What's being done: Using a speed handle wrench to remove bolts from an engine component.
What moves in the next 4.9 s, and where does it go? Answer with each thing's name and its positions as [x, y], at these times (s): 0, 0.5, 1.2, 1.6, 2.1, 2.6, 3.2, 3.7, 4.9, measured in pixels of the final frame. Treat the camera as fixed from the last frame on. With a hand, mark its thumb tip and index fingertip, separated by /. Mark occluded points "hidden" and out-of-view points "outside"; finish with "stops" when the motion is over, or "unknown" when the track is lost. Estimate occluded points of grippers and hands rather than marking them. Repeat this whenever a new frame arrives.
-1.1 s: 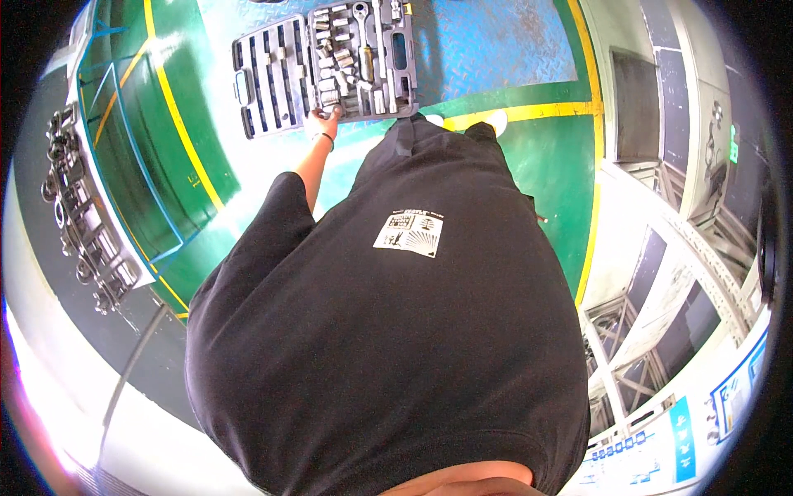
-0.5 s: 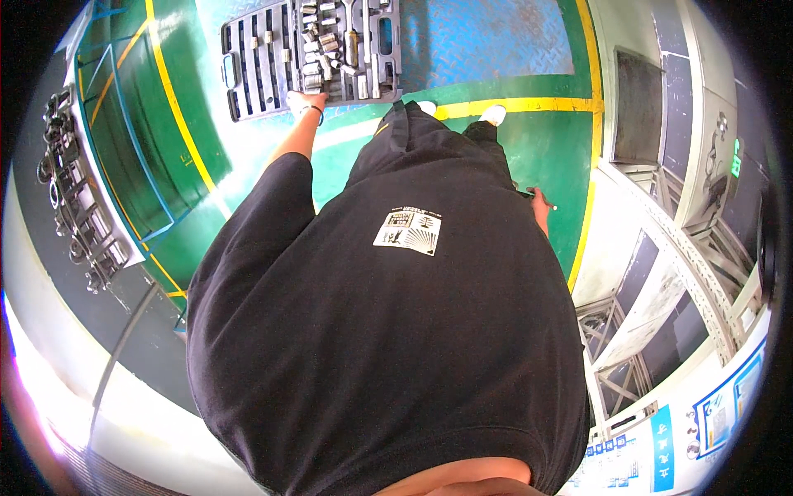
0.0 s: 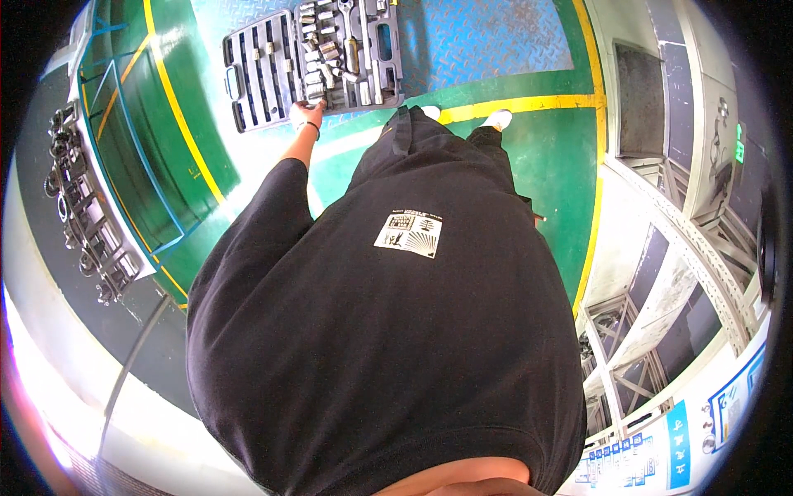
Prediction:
chrome speed handle wrench: [537, 216] [535, 212] [542, 248] [581, 230] [674, 147] [676, 50] hidden hidden hidden
small metal socket: hidden [304, 90] [443, 80] [506, 68] [530, 27] outside hidden hidden hidden
left hand: [323, 100]/[305, 105] [328, 96]/[300, 85] [455, 80]/[448, 74] [520, 72]/[509, 71] [594, 13]/[589, 22] outside [544, 2]/[548, 10] outside unknown
right hand: [524, 201]/[520, 203] [531, 199]/[522, 199] [528, 235]/[526, 238] [580, 223]/[575, 224] [685, 147]/[676, 144] [689, 46]/[677, 44] unknown

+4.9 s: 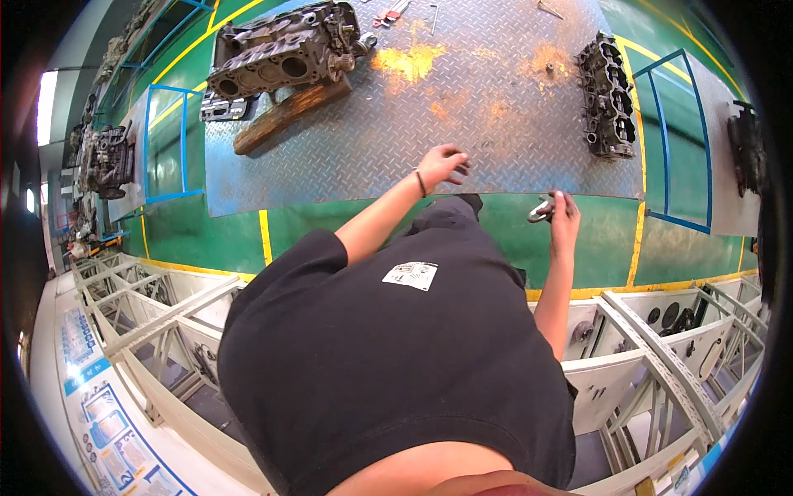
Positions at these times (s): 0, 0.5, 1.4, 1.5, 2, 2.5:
chrome speed handle wrench: [543, 210] [504, 161] [486, 152] [481, 154] [479, 160] [489, 165]
small metal socket: [460, 164] [494, 135] [544, 94] [606, 101] hidden hidden
left hand: [463, 155]/[466, 158] [508, 130]/[510, 138] [438, 132]/[436, 139] [431, 137]/[431, 144] [422, 150]/[426, 155] [432, 169]/[438, 174]
right hand: [560, 196]/[552, 197] [510, 159]/[508, 155] [544, 97]/[545, 90] [599, 99]/[606, 95] [615, 144]/[621, 161] [614, 142]/[624, 160]

